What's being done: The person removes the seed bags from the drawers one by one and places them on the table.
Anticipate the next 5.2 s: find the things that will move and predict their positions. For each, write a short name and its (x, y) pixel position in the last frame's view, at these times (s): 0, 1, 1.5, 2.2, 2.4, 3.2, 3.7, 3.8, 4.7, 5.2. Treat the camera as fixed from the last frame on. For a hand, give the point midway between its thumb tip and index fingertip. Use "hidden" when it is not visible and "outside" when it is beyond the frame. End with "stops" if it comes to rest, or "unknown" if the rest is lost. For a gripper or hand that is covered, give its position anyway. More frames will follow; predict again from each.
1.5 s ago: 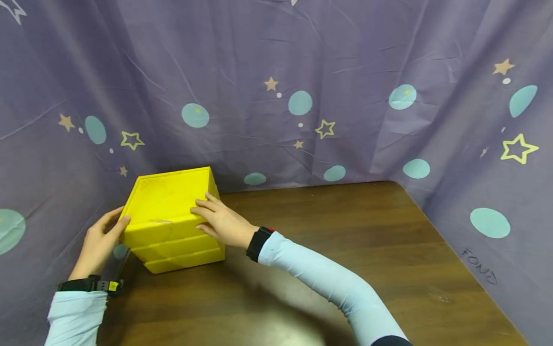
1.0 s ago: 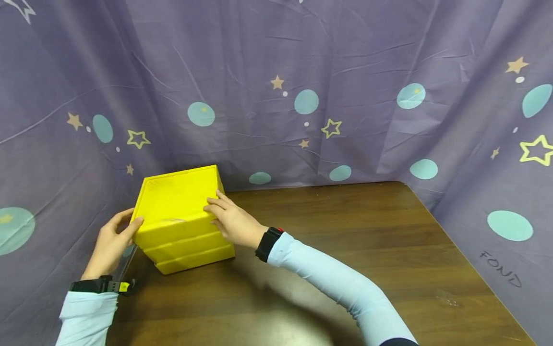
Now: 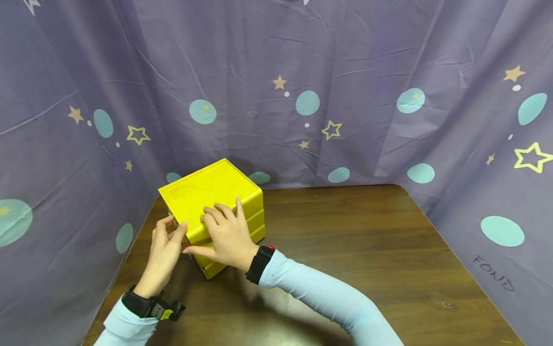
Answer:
yellow three-drawer cabinet: (213, 207) (231, 209) (248, 211) (273, 202) (278, 199) (285, 189) (282, 190) (284, 184) stops
yellow drawer with white handle: hidden (199, 230) (233, 231) (270, 221) (278, 216) (286, 204) (285, 205) (285, 204) (284, 205) (286, 213)
yellow drawer with white handle: hidden (205, 249) (237, 249) (271, 238) (278, 233) (285, 220) (284, 221) (282, 221) (282, 221) hidden
left hand: (178, 217) (186, 196) (216, 198) (250, 197) (259, 194) (261, 170) stops
right hand: (199, 236) (229, 236) (264, 228) (302, 215) (311, 208) (319, 197) (318, 197) (318, 196) (295, 205) (298, 216)

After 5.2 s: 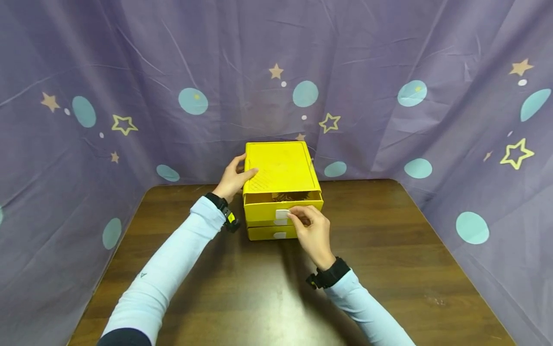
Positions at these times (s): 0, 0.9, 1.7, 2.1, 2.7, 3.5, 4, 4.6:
yellow drawer with white handle: (282, 210) (287, 235) stops
sunflower seed packet: (290, 196) (290, 196) (290, 196) (290, 196) (290, 196) (300, 221) stops
left hand: (256, 160) (256, 159) (255, 160) (259, 168) (282, 201) (286, 213) (288, 215) (285, 219)
right hand: (294, 214) (304, 262) (304, 264) (312, 265) (306, 264) (318, 246) (325, 179) (316, 172)

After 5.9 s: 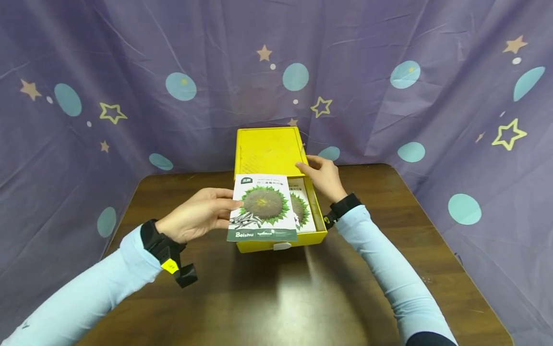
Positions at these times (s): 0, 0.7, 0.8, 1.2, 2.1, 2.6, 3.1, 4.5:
sunflower seed packet: (262, 208) (191, 189) (179, 187) (166, 204) (162, 206) stops
left hand: (248, 202) (175, 189) (164, 188) (153, 203) (157, 206) (174, 213) (172, 209) (277, 207)

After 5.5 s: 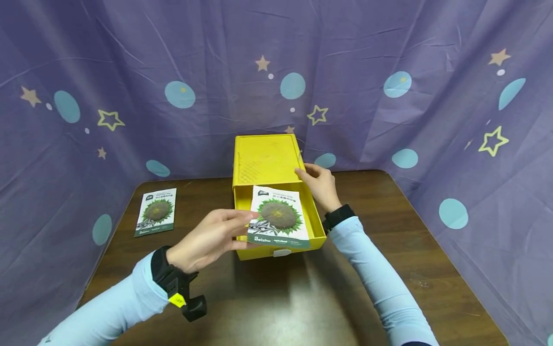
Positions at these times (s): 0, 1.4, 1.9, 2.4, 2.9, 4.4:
sunflower seed packet: (278, 216) (203, 226) (203, 226) (203, 225) (200, 219) (192, 210)
left hand: (259, 218) (192, 235) (196, 237) (220, 234) (216, 220) (213, 207)

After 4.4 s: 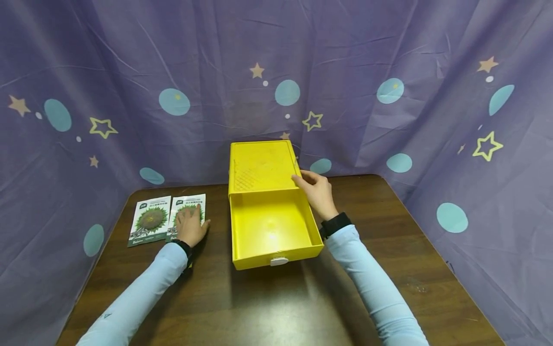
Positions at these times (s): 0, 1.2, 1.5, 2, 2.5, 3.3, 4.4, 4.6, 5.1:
yellow drawer with white handle: (275, 235) (272, 231) (271, 218) (268, 203) stops
yellow drawer with white handle: hidden hidden hidden (268, 218) (268, 218) (267, 216) (268, 233) (270, 235) (271, 243)
left hand: (208, 214) (267, 266) (269, 242) (269, 209) (267, 202) (269, 218) (273, 250) (273, 257) (276, 271)

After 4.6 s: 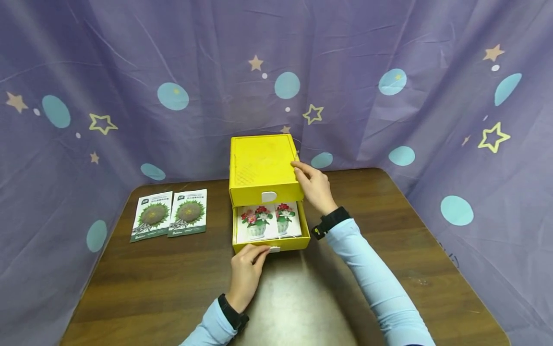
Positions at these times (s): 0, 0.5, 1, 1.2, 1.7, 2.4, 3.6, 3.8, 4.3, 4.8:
pink flower seed packet: (257, 222) (257, 222) (257, 222) (257, 222) (257, 222) (267, 229) (284, 230) stops
left hand: (274, 252) (277, 266) (277, 269) (275, 267) (260, 224) (270, 227) (266, 219) (273, 224) (273, 230) (270, 227)

